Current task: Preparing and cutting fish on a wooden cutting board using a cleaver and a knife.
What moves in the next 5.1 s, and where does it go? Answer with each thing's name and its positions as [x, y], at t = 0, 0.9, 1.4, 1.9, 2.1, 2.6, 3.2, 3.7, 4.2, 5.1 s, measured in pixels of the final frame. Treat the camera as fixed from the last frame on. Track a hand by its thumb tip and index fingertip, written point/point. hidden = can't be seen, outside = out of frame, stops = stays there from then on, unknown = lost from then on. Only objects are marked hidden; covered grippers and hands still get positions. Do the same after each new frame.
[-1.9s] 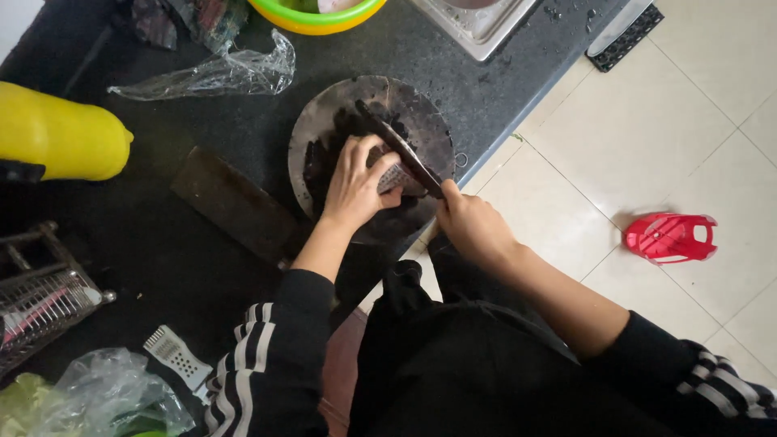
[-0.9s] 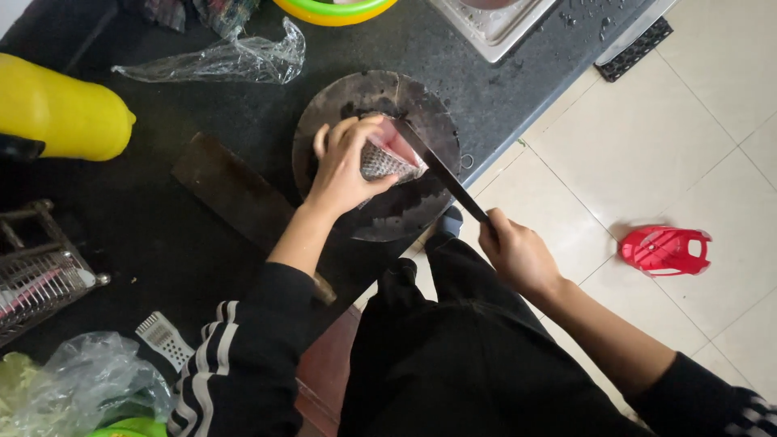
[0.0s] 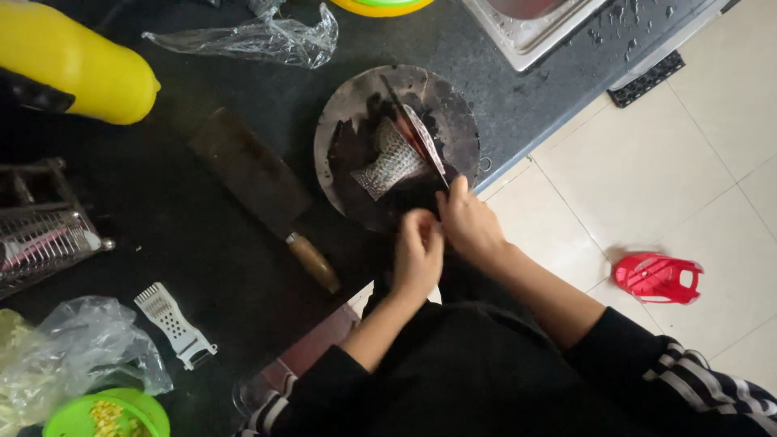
long knife with wooden handle: [427, 152] [437, 151] [434, 158] [440, 166] [444, 168] [457, 175] [461, 181] [456, 180] [451, 174] [430, 192]
wide dark cleaver: [257, 185] [257, 185] [256, 169] outside [425, 25] [434, 99] [437, 86] [400, 72] [408, 54] [531, 62]
left hand: [440, 224]/[431, 214] [486, 231]/[466, 223] [483, 218]/[473, 216] [494, 197]/[488, 210] [494, 191]/[488, 205] [501, 196]/[488, 207] [503, 199]/[496, 208] [498, 202]/[500, 209] [499, 198]/[504, 205] [474, 227]/[490, 232]
right hand: [440, 195]/[453, 198] [317, 281]/[325, 247] [340, 252]/[334, 241] [562, 98]/[562, 69] [552, 68]/[579, 55] [553, 96]/[526, 80] [557, 96]/[555, 81] [534, 74]/[504, 49] [523, 73]/[513, 54] [574, 176]/[584, 162]

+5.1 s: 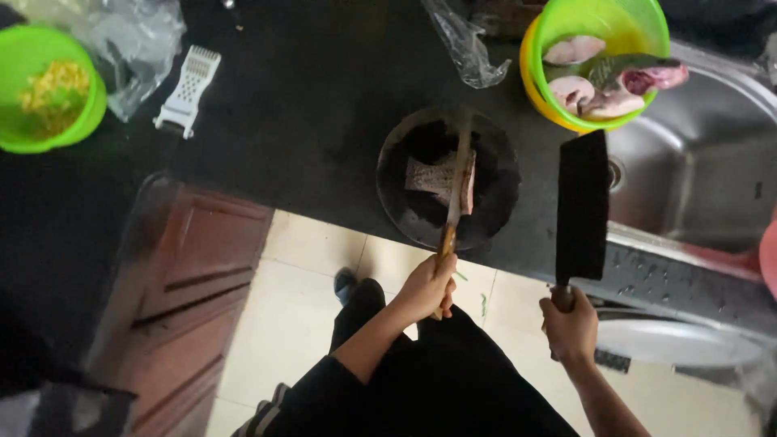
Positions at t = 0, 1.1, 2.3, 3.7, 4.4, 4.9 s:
long knife with wooden handle: [455, 206] [461, 199] [467, 198] [457, 228] [453, 192] [456, 189]
wide dark cleaver: [583, 216] [379, 103] [356, 69] stops
left hand: [456, 255]/[457, 274] [434, 280]/[429, 255] [432, 181]/[457, 170] [441, 175]/[456, 158] [438, 192]/[453, 178] [440, 189]/[450, 176]
right hand: [535, 306]/[548, 306] [320, 123]/[332, 128] [455, 220]/[461, 222] [444, 275]/[454, 276] [442, 231]/[448, 231] [441, 222]/[449, 220]

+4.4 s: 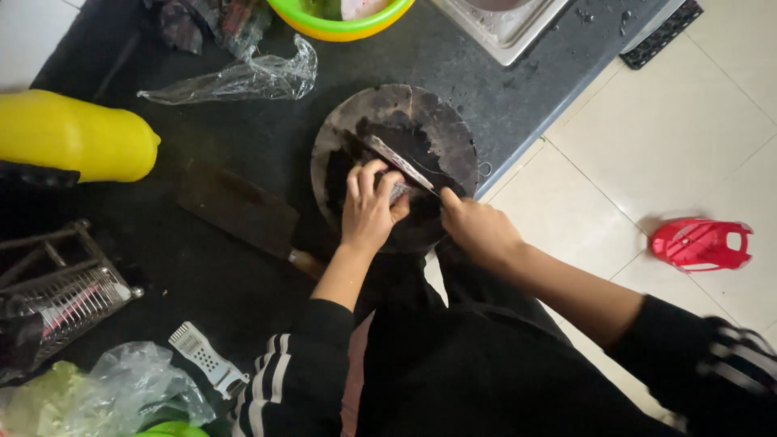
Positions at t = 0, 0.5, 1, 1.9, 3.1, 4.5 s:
long knife with wooden handle: [413, 182] [411, 181] [466, 233] [426, 186] [423, 200] [426, 211]
wide dark cleaver: [243, 212] [243, 212] [243, 212] [243, 212] [243, 212] [393, 117]
scaly fish tail piece: [388, 186] [390, 189] [391, 188] [388, 189] [375, 199] [375, 199]
left hand: [404, 196]/[398, 179] [402, 192]/[394, 178] [404, 194]/[396, 179] [401, 199]/[393, 181] [486, 283]/[465, 246] [474, 250]/[481, 251]
right hand: [446, 217]/[450, 209] [437, 216]/[439, 204] [513, 286]/[514, 276] [448, 228]/[457, 224] [448, 239]/[454, 230] [517, 165]/[522, 156]

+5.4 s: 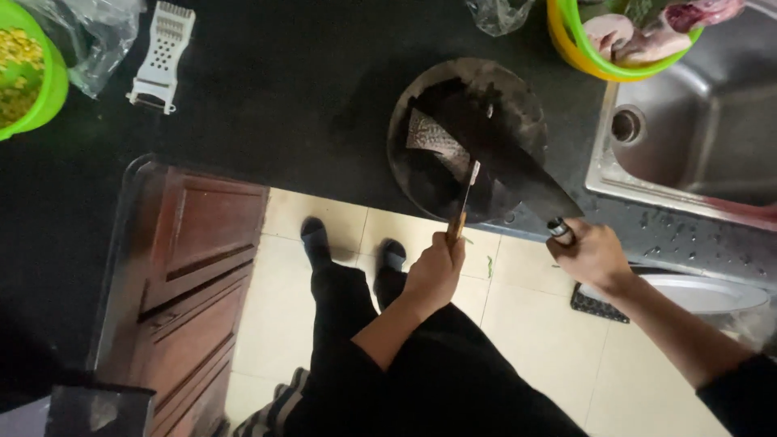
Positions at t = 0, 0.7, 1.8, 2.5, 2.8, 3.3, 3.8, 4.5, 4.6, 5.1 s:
long knife with wooden handle: [467, 188] [458, 156] [366, 41] [496, 207] [470, 204] [464, 173] [473, 273] [561, 295] [561, 288] [559, 288]
wide dark cleaver: [504, 158] [595, 98] outside outside stops
scaly fish tail piece: [436, 138] [436, 138] [436, 138] [449, 152] [444, 154] [442, 150] [445, 153] [541, 9] outside outside
left hand: [463, 243]/[449, 244] [441, 199]/[462, 222] [348, 97]/[341, 104] [448, 163]/[473, 144] [441, 157]/[470, 148] [443, 154]/[471, 145] [441, 143]/[481, 136] outside outside [482, 152]/[500, 166]
right hand: [550, 240]/[564, 247] [539, 234]/[540, 219] [342, 117]/[343, 106] [468, 240]/[483, 232] [452, 256]/[465, 242] [448, 208]/[454, 205] [465, 322]/[473, 319] [532, 335]/[534, 338] [533, 330]/[535, 334] [534, 325]/[541, 329]

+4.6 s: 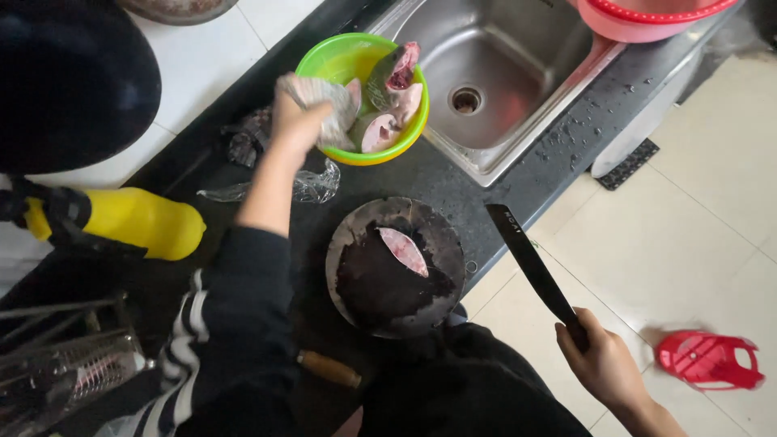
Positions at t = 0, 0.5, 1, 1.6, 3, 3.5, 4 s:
long knife with wooden handle: [543, 282] [544, 277] [534, 243] [555, 240] [582, 242] [541, 233] [469, 266]
scaly fish tail piece: [328, 107] [351, 108] stops
pink fish slice: [403, 251] [408, 250] [416, 251] hidden hidden [346, 67] hidden
large fish head piece: [397, 79] [397, 79] [397, 79] [397, 79] [381, 80] [380, 164] [385, 268]
left hand: [328, 106]/[306, 82] [403, 259]/[421, 254] [406, 246]/[410, 249] [356, 97]/[342, 47] [371, 79]/[367, 70] [359, 168]/[345, 169] [370, 284]/[357, 281]
right hand: [562, 333]/[569, 330] [561, 324]/[569, 316] [557, 283]/[565, 279] [574, 283]/[580, 284] [595, 288]/[603, 286] [558, 276]/[564, 273] [492, 310]/[498, 293]

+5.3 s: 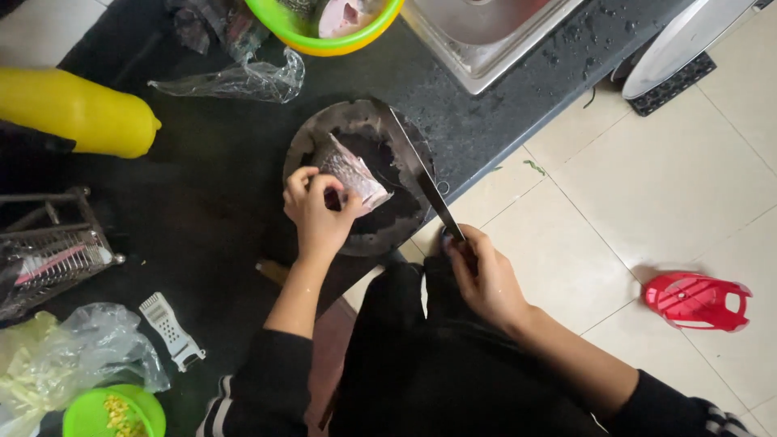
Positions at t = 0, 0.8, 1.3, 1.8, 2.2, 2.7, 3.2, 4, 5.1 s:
long knife with wooden handle: [429, 191] [375, 211] [376, 215] [374, 211] [356, 192] [326, 153] [380, 217] [371, 209] [360, 192]
left hand: [352, 196]/[337, 193] [341, 190]/[319, 169] stops
right hand: [451, 256]/[456, 228] [406, 270]/[405, 242] [408, 279]/[414, 255] [401, 276]/[410, 255] [384, 243]/[391, 231] [344, 188]/[356, 177] [401, 274]/[409, 265] [392, 269]/[405, 254] [376, 240]/[391, 237]

